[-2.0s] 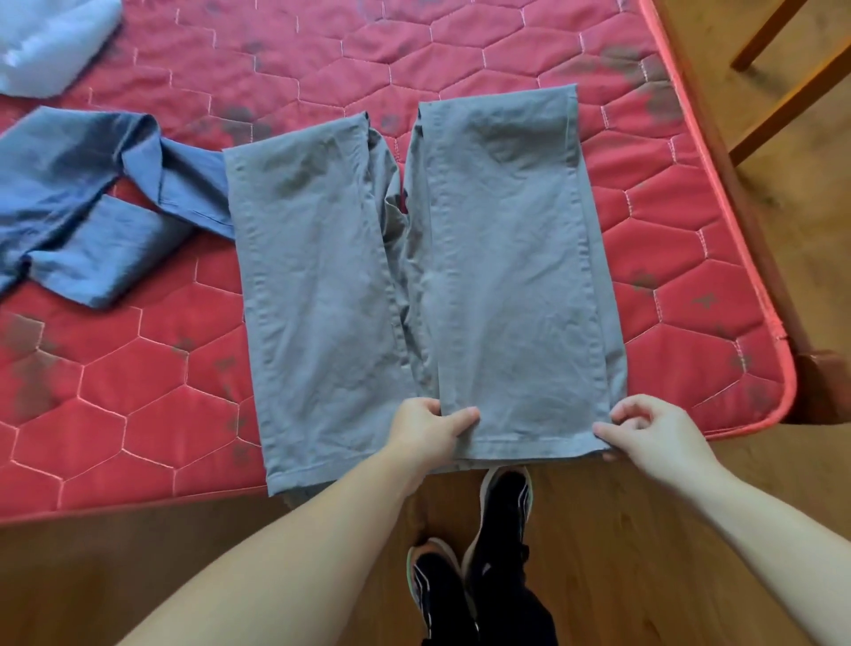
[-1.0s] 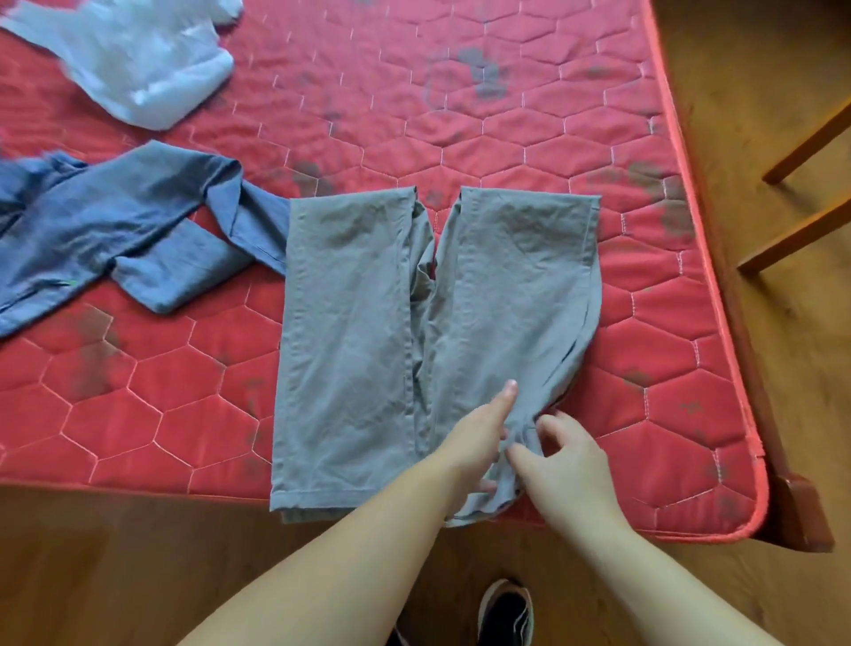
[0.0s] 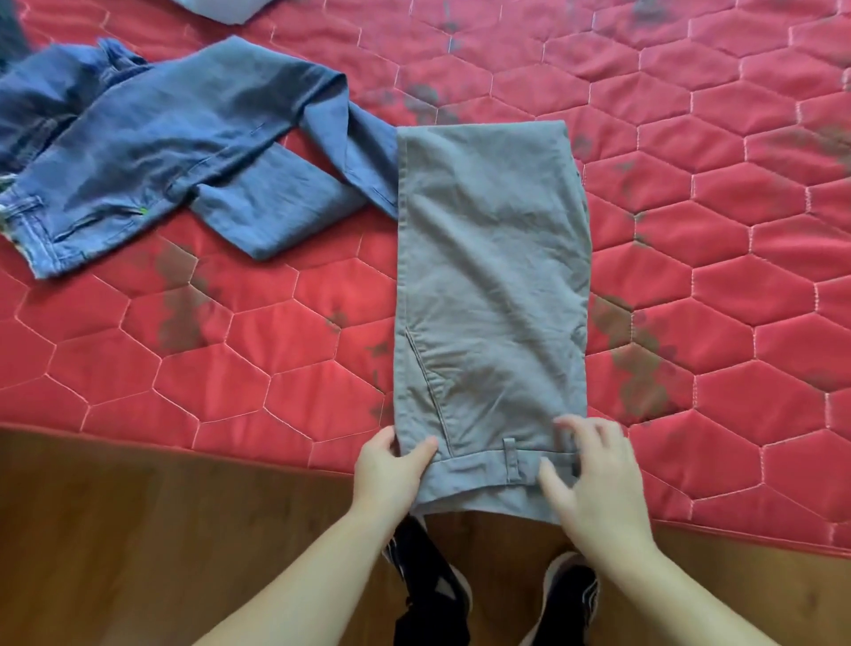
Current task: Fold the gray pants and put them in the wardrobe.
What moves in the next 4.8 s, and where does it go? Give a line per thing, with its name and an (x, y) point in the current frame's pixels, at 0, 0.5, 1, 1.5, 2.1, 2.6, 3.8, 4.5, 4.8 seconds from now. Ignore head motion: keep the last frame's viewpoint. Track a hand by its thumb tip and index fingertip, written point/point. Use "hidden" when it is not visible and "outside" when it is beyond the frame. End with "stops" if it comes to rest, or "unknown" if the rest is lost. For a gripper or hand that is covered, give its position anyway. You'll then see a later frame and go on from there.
gray pants: (492, 313) (492, 314) (497, 327) (500, 294) (492, 219) (502, 156) (500, 214) (496, 226) (506, 263)
left hand: (435, 439)/(428, 436) (428, 467)/(424, 467) (452, 479)/(447, 481) (455, 369)/(454, 391) (404, 197)/(411, 242) (415, 118)/(427, 138) (436, 225)/(420, 271) (431, 249)/(403, 279) (473, 271)/(441, 220)
right hand: (545, 462)/(554, 427) (560, 475)/(571, 501) (568, 484)/(582, 499) (593, 395)/(558, 388) (557, 279)/(538, 269) (576, 67)/(539, 118) (562, 234)/(586, 272) (550, 233)/(574, 259) (557, 277)/(574, 301)

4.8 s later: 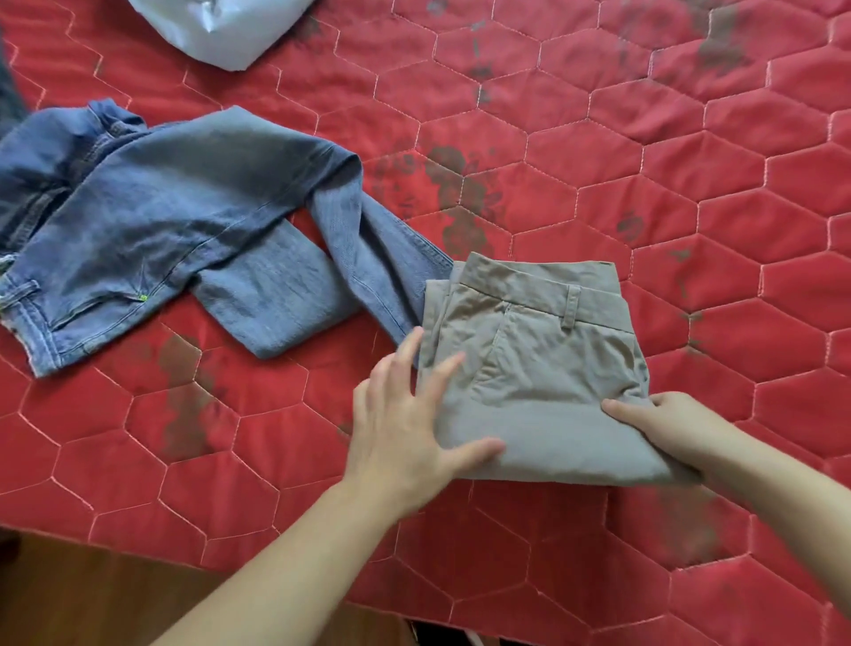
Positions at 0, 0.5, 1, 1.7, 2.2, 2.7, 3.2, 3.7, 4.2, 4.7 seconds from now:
gray pants: (539, 376) (558, 408) (548, 379) (526, 363) (524, 363) (548, 412) (534, 404) outside hidden hidden
left hand: (506, 443)/(468, 357) (504, 459)/(500, 454) (467, 372)/(475, 364) (443, 312)/(437, 344) (439, 334)/(413, 362) (489, 421)/(469, 450) (461, 424)/(457, 423) outside/(62, 562) unknown
right hand: (599, 406)/(617, 431) (636, 480)/(625, 422) (617, 375)/(592, 357) (602, 324)/(608, 352) (615, 323)/(609, 362) (618, 348)/(627, 376) (615, 351)/(595, 367) unknown

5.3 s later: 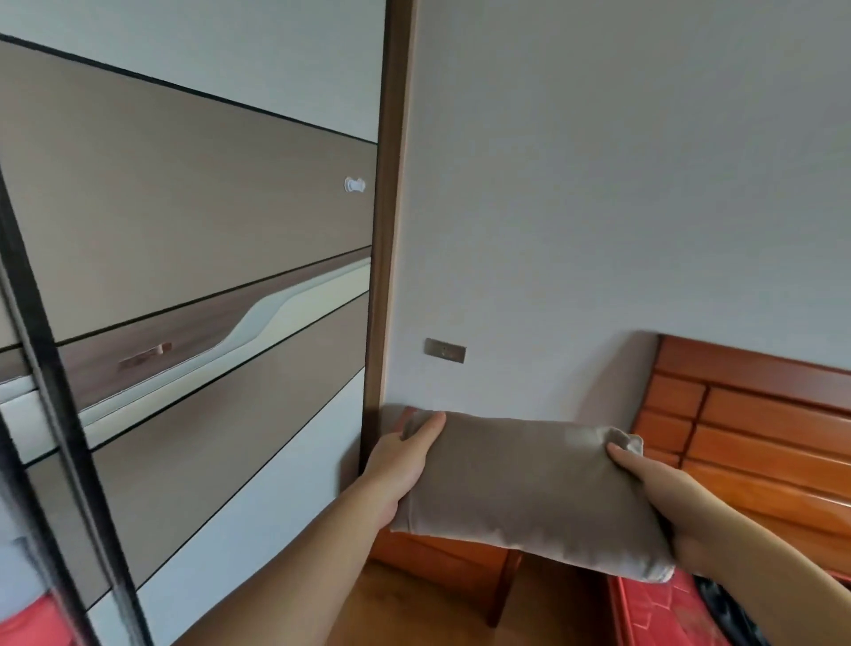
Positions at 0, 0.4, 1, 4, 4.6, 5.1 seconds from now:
gray pants: (529, 490) (496, 402) (438, 303) (374, 287) (362, 286) (349, 304)
sliding wardrobe door: (213, 293) (213, 293) (213, 293) (182, 230) (209, 214) (209, 214)
left hand: (439, 406)/(420, 428) (436, 350)/(420, 371) (396, 272)/(389, 286) (304, 332)/(284, 316) (323, 280)/(299, 297) (317, 299)/(306, 312)
right hand: (597, 444)/(588, 473) (543, 374)/(532, 396) (464, 284)/(456, 299) (389, 277)/(382, 285) (380, 271)/(372, 277) (363, 269)/(358, 289)

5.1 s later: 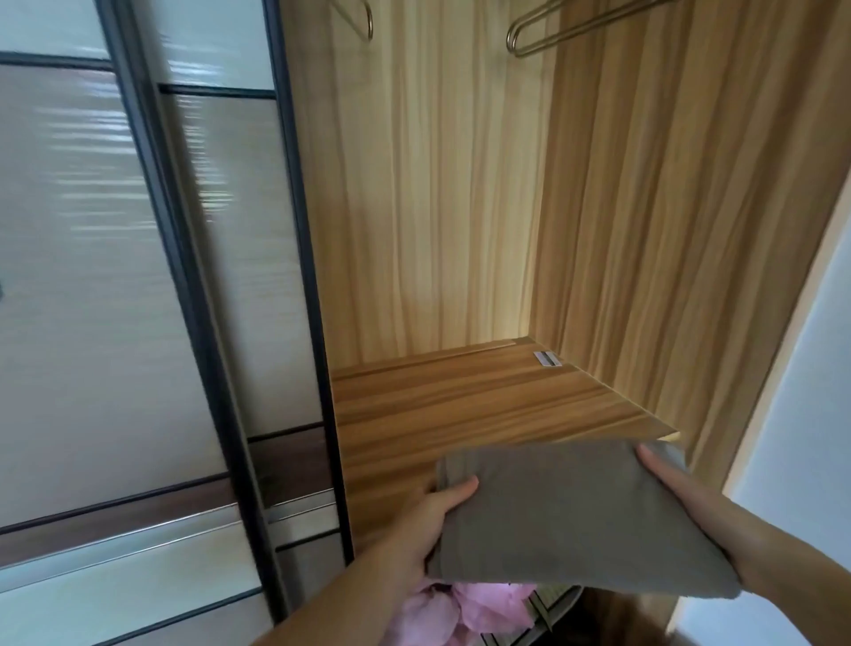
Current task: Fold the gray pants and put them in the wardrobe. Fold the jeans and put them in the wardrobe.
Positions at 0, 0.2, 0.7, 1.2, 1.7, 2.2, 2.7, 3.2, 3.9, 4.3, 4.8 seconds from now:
gray pants: (572, 517) (542, 461) (480, 406) (447, 389) (462, 363) (438, 390) (438, 390) hidden hidden hidden hidden
left hand: (492, 488)/(482, 489) (476, 439)/(468, 438) (477, 424)/(458, 385) (442, 408)/(427, 377) (483, 380)/(480, 352) (590, 465)/(605, 430) unknown
right hand: (631, 449)/(613, 483) (586, 410)/(579, 431) (502, 430)/(498, 379) (470, 403)/(461, 365) (522, 392)/(521, 366) (741, 547)/(787, 478) unknown

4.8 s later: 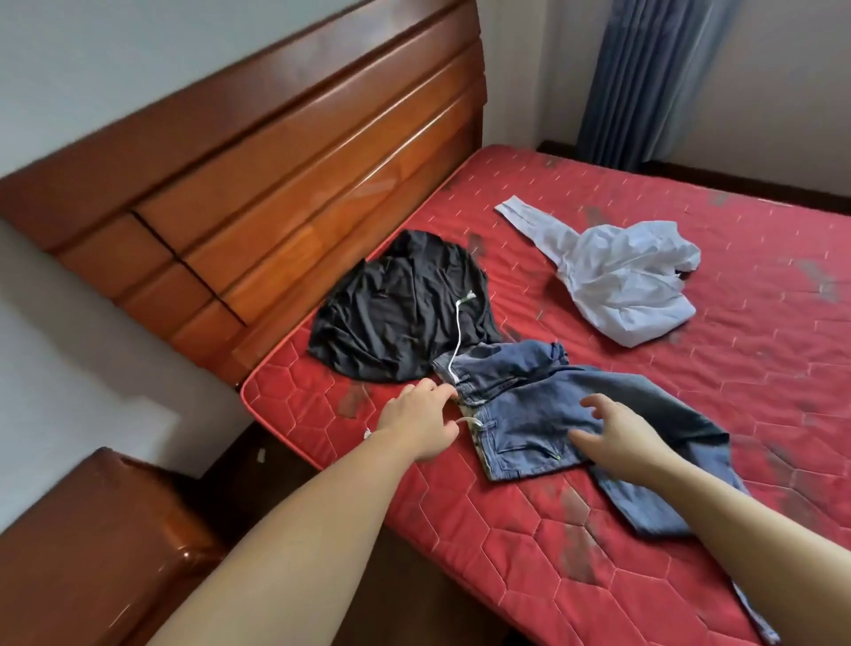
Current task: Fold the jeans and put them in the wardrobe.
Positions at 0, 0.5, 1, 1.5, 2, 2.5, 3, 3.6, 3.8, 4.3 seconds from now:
blue jeans with white drawstring: (572, 410) (572, 410) (552, 407) (597, 442) (751, 373) outside outside outside outside outside
left hand: (458, 422)/(457, 391) (447, 393)/(462, 374) (462, 398)/(474, 387) (491, 440)/(493, 447) (748, 252)/(774, 236) outside outside outside outside outside
right hand: (570, 434)/(579, 404) (488, 427)/(502, 414) (493, 454)/(494, 436) (571, 493)/(590, 507) outside outside outside outside outside outside

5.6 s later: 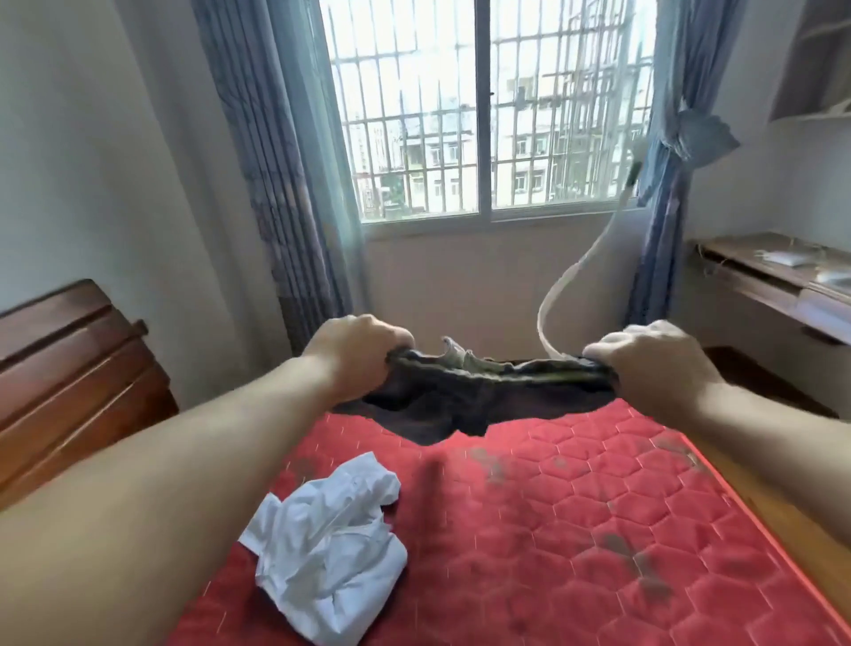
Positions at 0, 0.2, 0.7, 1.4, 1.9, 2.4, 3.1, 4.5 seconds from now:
blue jeans with white drawstring: (472, 393) (503, 573) outside outside outside outside outside (560, 640)
left hand: (393, 353)/(413, 345) (409, 594)/(416, 580) outside outside outside outside outside outside/(535, 617)
right hand: (608, 368)/(597, 370) (598, 594)/(584, 585) outside outside outside outside outside (556, 527)/(552, 513)

